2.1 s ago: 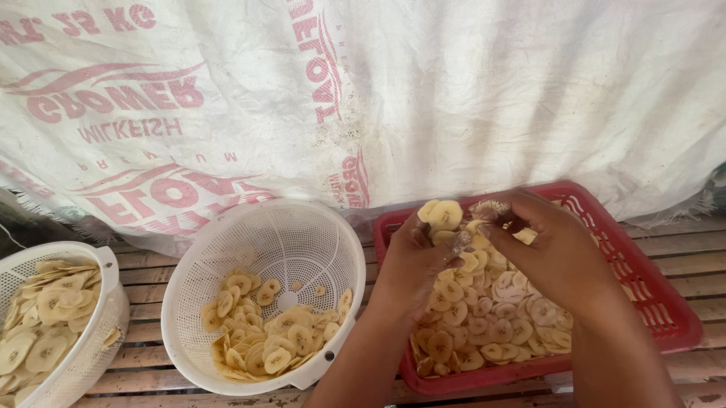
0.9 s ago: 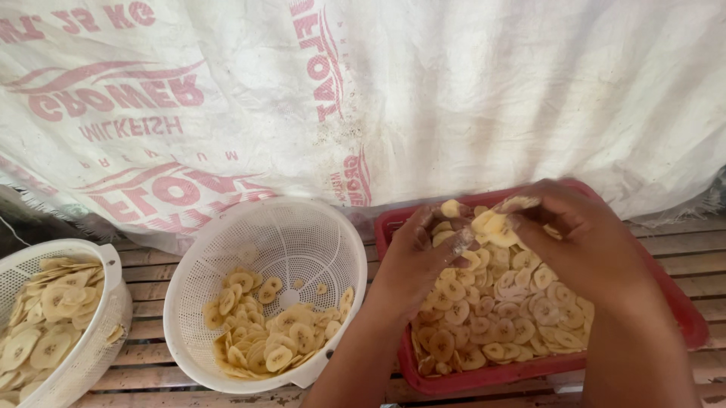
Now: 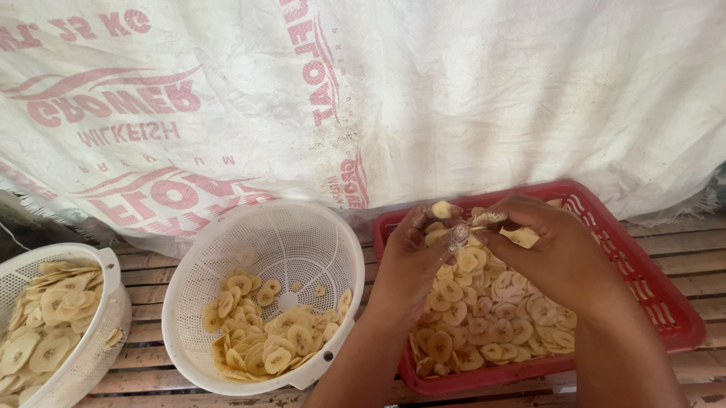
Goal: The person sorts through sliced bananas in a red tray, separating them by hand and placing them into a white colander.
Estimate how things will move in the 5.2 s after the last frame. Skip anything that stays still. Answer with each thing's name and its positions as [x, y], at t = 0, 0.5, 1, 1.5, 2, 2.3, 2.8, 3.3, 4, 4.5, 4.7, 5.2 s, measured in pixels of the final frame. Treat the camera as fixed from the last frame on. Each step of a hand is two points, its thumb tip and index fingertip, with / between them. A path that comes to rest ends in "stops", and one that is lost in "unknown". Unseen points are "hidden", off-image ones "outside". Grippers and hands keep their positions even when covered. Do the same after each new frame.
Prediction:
small handful of banana slices: [440, 221] [447, 222] [456, 230] [451, 233] [452, 221] [456, 221] [448, 220] [454, 225] [460, 224] hidden hidden hidden
left hand: [459, 230]/[458, 213] [467, 239]/[466, 220] [459, 234]/[465, 225] [432, 210]/[464, 209] [433, 223]/[453, 198] [450, 224]/[458, 199] [429, 214]/[451, 197] [417, 205]/[459, 197] [436, 222]/[447, 190] [368, 332]/[374, 315] [399, 384]/[394, 376] [288, 287]/[279, 274]
right hand: [483, 237]/[478, 218] [538, 213]/[537, 198] [537, 203]/[538, 205] [546, 195]/[545, 196] [464, 236]/[460, 217] [481, 227]/[475, 202] [522, 197]/[511, 200] [461, 235]/[452, 216] [472, 242]/[468, 209] [508, 231]/[507, 213] [515, 222]/[518, 205] [536, 215]/[557, 211]

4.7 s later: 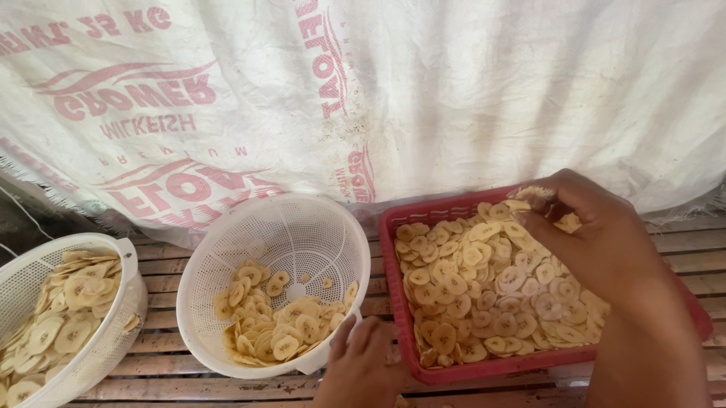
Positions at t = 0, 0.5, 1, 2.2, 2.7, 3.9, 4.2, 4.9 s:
handful of banana slices: hidden hidden [251, 290] [447, 240] [437, 249] [429, 229] [427, 226] [420, 219]
left hand: [405, 378]/[400, 370] [300, 280]/[291, 267] [268, 296]/[252, 272] [436, 242]/[439, 201] [430, 254]/[432, 193] [426, 222]/[440, 198] [427, 216]/[439, 198] [420, 211]/[424, 193]
right hand: [523, 219]/[527, 203] [545, 213]/[567, 209] [544, 201]/[551, 200] [481, 248]/[471, 216] [471, 252]/[467, 237] [454, 238]/[447, 206] [454, 233]/[447, 203] [493, 214]/[494, 197]

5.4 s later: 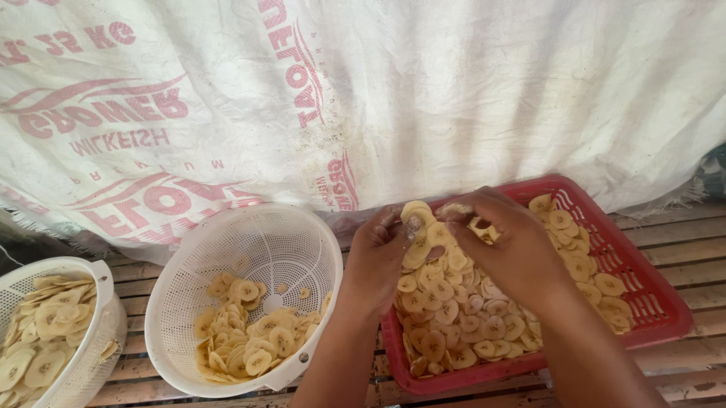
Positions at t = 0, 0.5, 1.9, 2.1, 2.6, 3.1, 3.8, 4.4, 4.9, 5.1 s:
handful of banana slices: [420, 229] [414, 217] [437, 256] [434, 255] [436, 268] [407, 229] [419, 244] [425, 253] [425, 239] hidden
left hand: [412, 223]/[421, 209] [424, 222]/[423, 208] [429, 228]/[452, 219] [428, 239]/[442, 205] [420, 269]/[424, 199] [392, 242]/[375, 176] [409, 251]/[394, 188] [418, 239]/[410, 190] [402, 236]/[411, 195] [408, 236]/[415, 191]
right hand: [449, 228]/[447, 208] [469, 240]/[463, 224] [476, 232]/[466, 217] [523, 216]/[526, 203] [463, 257]/[465, 218] [430, 287]/[427, 273] [467, 241]/[466, 231] [468, 239]/[464, 225] [443, 265]/[430, 241] [466, 240]/[462, 219]

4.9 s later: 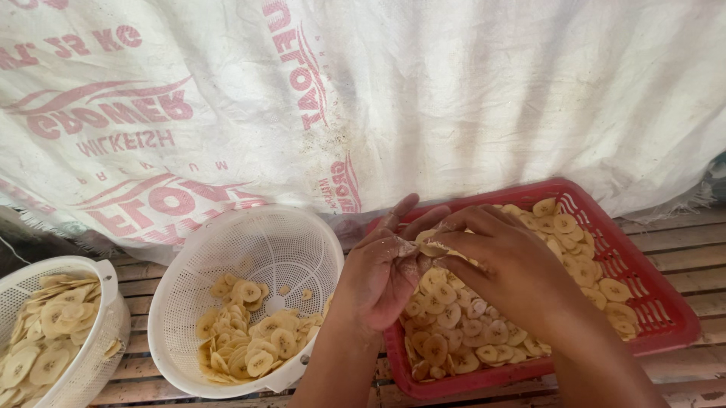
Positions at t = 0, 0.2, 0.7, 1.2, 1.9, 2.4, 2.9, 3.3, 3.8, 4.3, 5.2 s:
large clump of banana slices: hidden hidden hidden [221, 312] [262, 244] [439, 217] [432, 212] [428, 213] [428, 211] [443, 212] [451, 216]
left hand: [404, 238]/[414, 197] [410, 237]/[418, 194] [240, 301]/[267, 285] [220, 331]/[240, 318] [261, 238]/[271, 230] [426, 211]/[446, 193] [426, 220]/[424, 190] [427, 220]/[419, 189] [427, 222]/[418, 190] [462, 237]/[436, 190] [411, 212]/[437, 193]
right hand: [446, 267]/[433, 244] [469, 243]/[464, 222] [533, 212]/[529, 189] [529, 216]/[526, 193] [475, 236]/[470, 218] [463, 254]/[458, 221] [454, 251]/[458, 202] [452, 251]/[455, 204] [488, 243]/[486, 231] [500, 258]/[499, 238] [525, 213]/[525, 205]

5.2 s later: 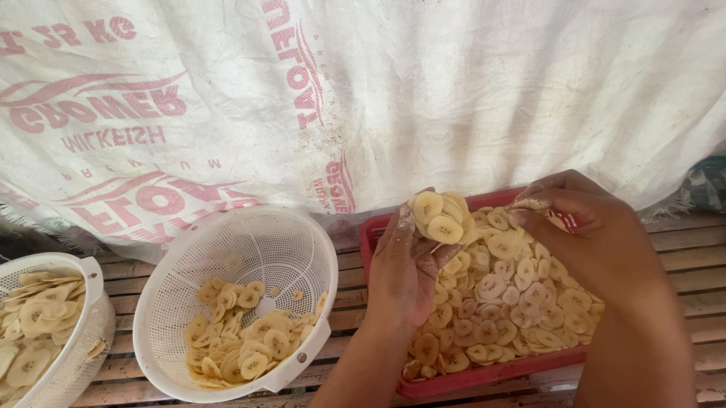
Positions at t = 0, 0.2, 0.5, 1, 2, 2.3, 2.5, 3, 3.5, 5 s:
large clump of banana slices: [442, 218] [447, 219] [448, 219] [453, 228] [467, 243] [469, 249] [460, 242] [446, 224] [467, 236] [448, 225]
left hand: [403, 214]/[429, 195] [423, 223]/[437, 202] [430, 223]/[442, 201] [450, 236]/[449, 205] [455, 247]/[465, 223] [465, 252]/[471, 231] [437, 223]/[457, 213] [428, 229]/[451, 206] [447, 229]/[459, 212] [428, 232]/[432, 200]
right hand: [515, 214]/[514, 207] [467, 243]/[467, 203] [465, 241]/[466, 215] [501, 233]/[490, 210] [514, 210]/[516, 205] [489, 226]/[481, 212] [536, 205]/[532, 196] [458, 249]/[452, 224] [474, 224]/[468, 206] [455, 245]/[459, 214]

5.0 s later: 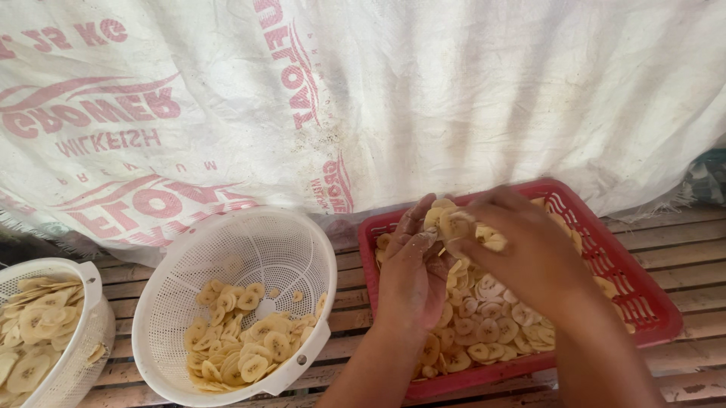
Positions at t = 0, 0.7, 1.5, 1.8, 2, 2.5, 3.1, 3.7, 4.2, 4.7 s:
large clump of banana slices: [447, 223] [444, 224] [466, 242] [472, 236] [461, 230] [443, 216] [453, 217] [447, 216] [452, 207] [455, 226]
left hand: [427, 231]/[431, 199] [425, 232]/[426, 199] [447, 234]/[454, 200] [463, 248]/[452, 199] [452, 244]/[438, 191] [446, 234]/[422, 187] [459, 250]/[432, 183] [441, 231]/[433, 188] [461, 240]/[453, 191] [431, 222]/[445, 210]
right hand: [454, 244]/[458, 213] [458, 234]/[459, 212] [460, 246]/[457, 213] [484, 214]/[481, 200] [517, 201]/[524, 184] [457, 239]/[458, 204] [464, 239]/[471, 200] [515, 194]/[513, 173] [456, 226]/[467, 210] [477, 222]/[470, 206]

